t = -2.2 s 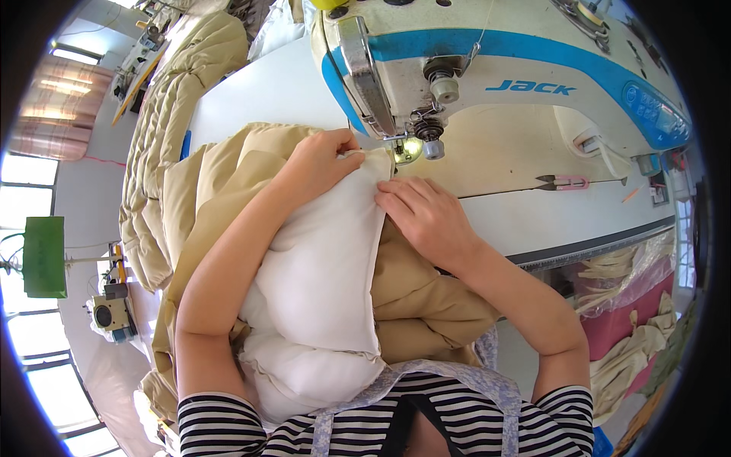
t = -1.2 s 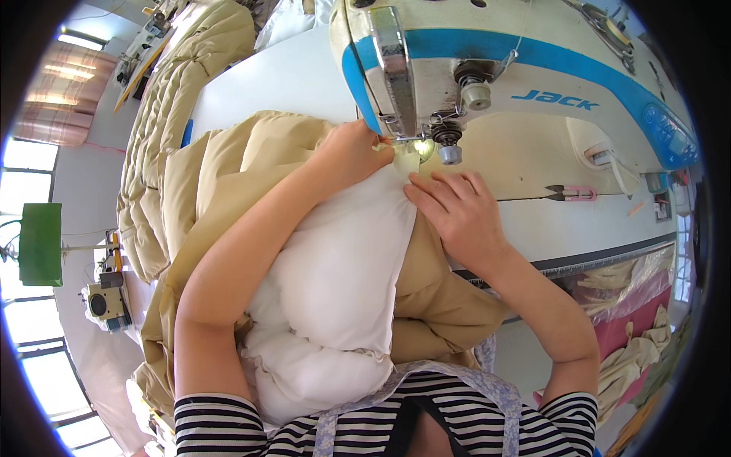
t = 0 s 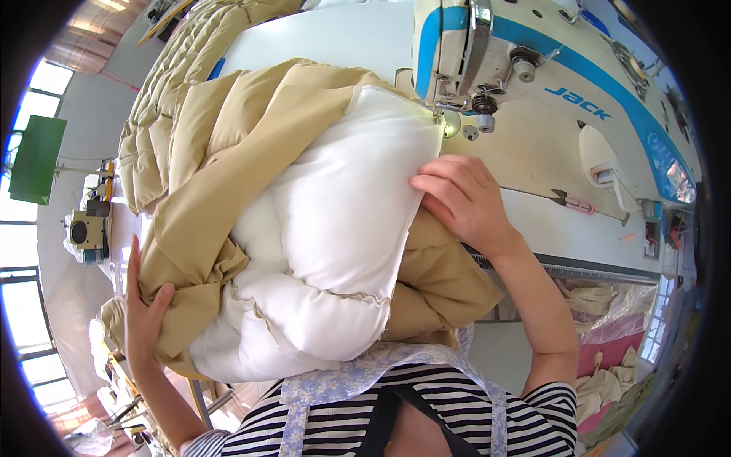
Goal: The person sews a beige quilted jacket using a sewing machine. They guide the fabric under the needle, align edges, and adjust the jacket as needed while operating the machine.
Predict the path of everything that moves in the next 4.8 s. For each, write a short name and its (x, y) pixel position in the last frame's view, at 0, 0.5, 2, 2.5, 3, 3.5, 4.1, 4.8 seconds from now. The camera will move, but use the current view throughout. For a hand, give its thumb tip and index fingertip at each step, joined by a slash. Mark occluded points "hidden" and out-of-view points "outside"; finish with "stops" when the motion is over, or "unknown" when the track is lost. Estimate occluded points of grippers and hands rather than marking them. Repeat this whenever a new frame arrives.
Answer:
beige quilted jacket with white lining: (308, 223) (318, 213) (344, 201) (352, 205) (344, 204) (346, 203) (339, 208) (323, 183)
left hand: (164, 280)/(141, 242) (350, 150)/(390, 111) (407, 157)/(427, 144) (415, 149)/(423, 136) (412, 150)/(430, 132) (417, 122)/(408, 117) (410, 152)/(417, 142) (321, 152)/(336, 120)
right hand: (428, 195)/(419, 179) (419, 196)/(418, 190) (434, 215)/(426, 195) (435, 213)/(430, 195) (439, 197)/(426, 177) (433, 193)/(421, 172) (435, 194)/(426, 183) (401, 265)/(377, 237)

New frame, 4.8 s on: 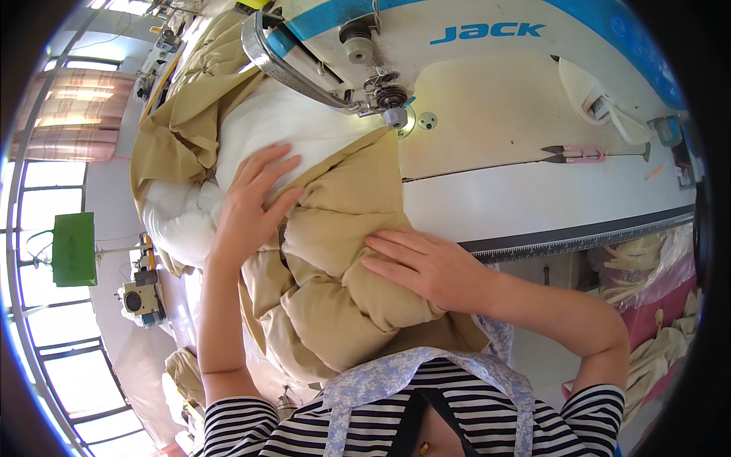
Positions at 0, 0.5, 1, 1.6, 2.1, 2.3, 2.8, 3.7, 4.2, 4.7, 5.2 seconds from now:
beige quilted jacket with white lining: (299, 223) (309, 209) (318, 211) (311, 219) (314, 225) (309, 224) (306, 213) (308, 226) (302, 220) (290, 224) (305, 223)
left hand: (293, 193)/(295, 161) (338, 243)/(346, 224) (327, 231)/(327, 199) (372, 180)/(373, 152) (374, 176)/(390, 149) (375, 200)/(399, 164) (378, 183)/(397, 143) (374, 176)/(391, 146) (375, 167)/(394, 135) (305, 167)/(304, 155) (386, 232)/(391, 203)
right hand: (399, 278)/(365, 258) (400, 204)/(386, 191) (395, 197)/(391, 175) (430, 197)/(423, 180) (416, 226)/(396, 206) (418, 230)/(404, 210) (421, 206)/(410, 188) (418, 211)/(403, 195) (423, 207)/(395, 185) (393, 296)/(355, 278) (419, 210)/(410, 197)

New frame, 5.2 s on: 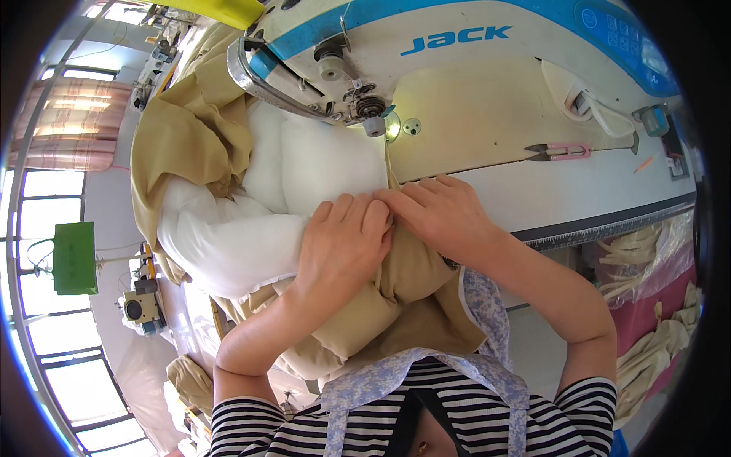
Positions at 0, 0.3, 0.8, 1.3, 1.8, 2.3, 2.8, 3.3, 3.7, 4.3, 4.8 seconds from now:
beige quilted jacket with white lining: (297, 228) (297, 225) (311, 237) (306, 244) (304, 245) (315, 250) (304, 238) (306, 244) (306, 238) (293, 224) (289, 228)
left hand: (376, 236)/(379, 207) (367, 194)/(369, 162) (344, 142)/(341, 145) (331, 133)/(330, 142) (360, 197)/(376, 169) (363, 165)/(364, 150) (371, 199)/(384, 163) (349, 144)/(344, 143) (371, 175)/(374, 158) (374, 172)/(377, 146) (252, 220)/(241, 176)
right hand: (407, 213)/(397, 201) (416, 208)/(409, 195) (393, 221)/(366, 197) (395, 217)/(366, 194) (403, 233)/(380, 210) (406, 233)/(386, 208) (411, 222)/(395, 204) (407, 200)/(386, 175) (403, 209)/(383, 191) (408, 191)/(394, 177) (453, 267)/(408, 275)

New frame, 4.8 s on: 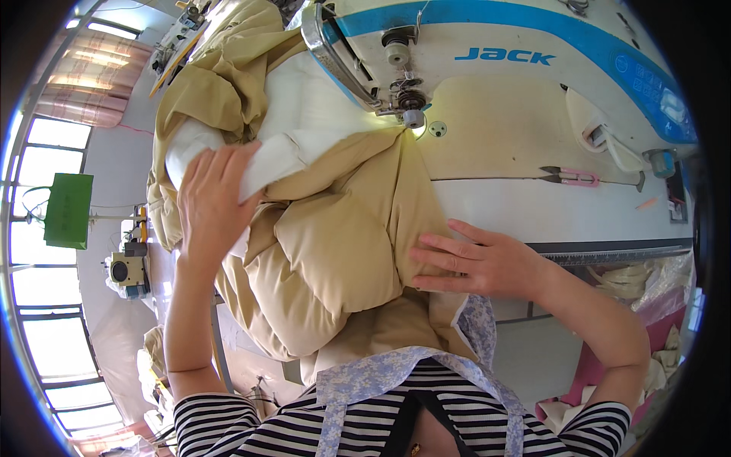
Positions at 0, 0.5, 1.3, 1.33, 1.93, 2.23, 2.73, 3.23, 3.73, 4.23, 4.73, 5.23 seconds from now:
beige quilted jacket with white lining: (303, 206) (275, 172) (297, 192) (296, 196) (294, 205) (303, 202) (298, 199) (313, 205) (302, 195) (291, 186) (297, 189) (292, 180)
left hand: (265, 193)/(264, 145) (308, 160)/(290, 135) (383, 253)/(387, 214) (381, 250)/(384, 212) (358, 183)/(345, 151) (361, 158)/(353, 147) (379, 205)/(397, 175) (362, 137)/(364, 127) (389, 190)/(403, 177) (381, 178)/(400, 158) (388, 200)/(414, 177) (390, 180)/(410, 159)
right hand: (455, 270)/(412, 272) (322, 233)/(303, 203) (307, 337)/(281, 315) (340, 322)/(311, 297) (363, 231)/(350, 221) (419, 269)/(394, 263) (417, 240)/(401, 219) (414, 238)/(400, 208) (419, 239)/(401, 203) (420, 228)/(402, 191) (421, 258)/(398, 237) (414, 240)/(395, 219)

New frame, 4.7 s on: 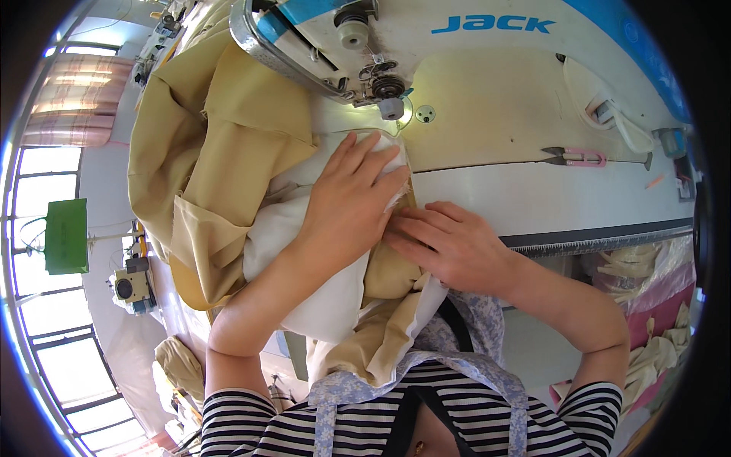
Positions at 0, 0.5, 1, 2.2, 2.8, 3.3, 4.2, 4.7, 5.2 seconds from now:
beige quilted jacket with white lining: (280, 194) (275, 185) (274, 179) (276, 183) (274, 203) (312, 236) (288, 169) (271, 188) (275, 184)
left hand: (379, 196)/(404, 169) (379, 173)/(398, 149) (343, 172)/(350, 147) (388, 164)/(394, 155) (369, 160)/(378, 139) (283, 292)/(244, 266) (193, 106)/(195, 82) (277, 143)/(273, 113) (360, 229)/(354, 203)
right hand: (419, 255)/(392, 235) (411, 235)/(388, 216) (393, 251)/(382, 241) (416, 237)/(400, 232) (399, 235)/(378, 230) (504, 279)/(495, 268) (386, 299)/(362, 274) (384, 301)/(365, 279) (396, 221)/(386, 200)

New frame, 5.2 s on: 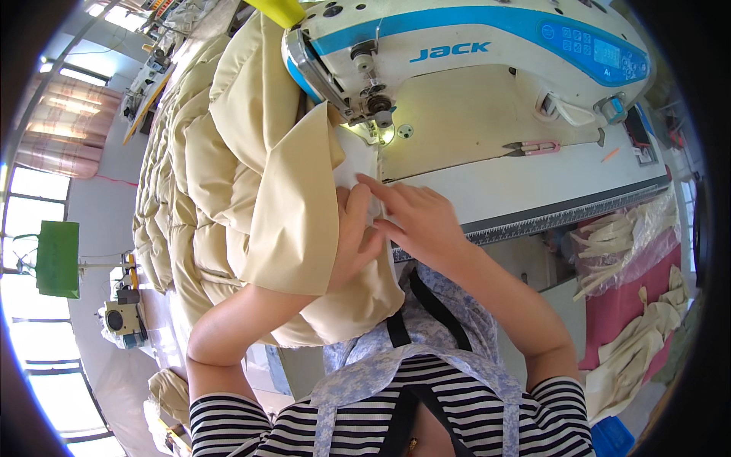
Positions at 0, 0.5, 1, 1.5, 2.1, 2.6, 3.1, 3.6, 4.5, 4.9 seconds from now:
beige quilted jacket with white lining: (280, 194) (288, 204) (310, 216) (316, 215) (304, 215) (294, 211) (298, 213) (292, 209) (291, 197) (285, 207)
left hand: (356, 229)/(351, 205) (341, 146)/(334, 138) (342, 143)/(337, 138) (340, 142)/(335, 141) (354, 182)/(370, 160) (365, 169)/(376, 146) (371, 157)/(370, 148) (347, 176)/(361, 151) (371, 198)/(367, 184) (328, 166)/(318, 159)
right hand: (386, 223)/(376, 206) (376, 250)/(355, 222) (400, 247)/(389, 231) (389, 205)/(381, 190) (388, 212)/(384, 201) (391, 196)/(390, 191) (400, 211)/(386, 194) (397, 204)/(378, 183) (424, 226)/(404, 198) (381, 239)/(372, 229)

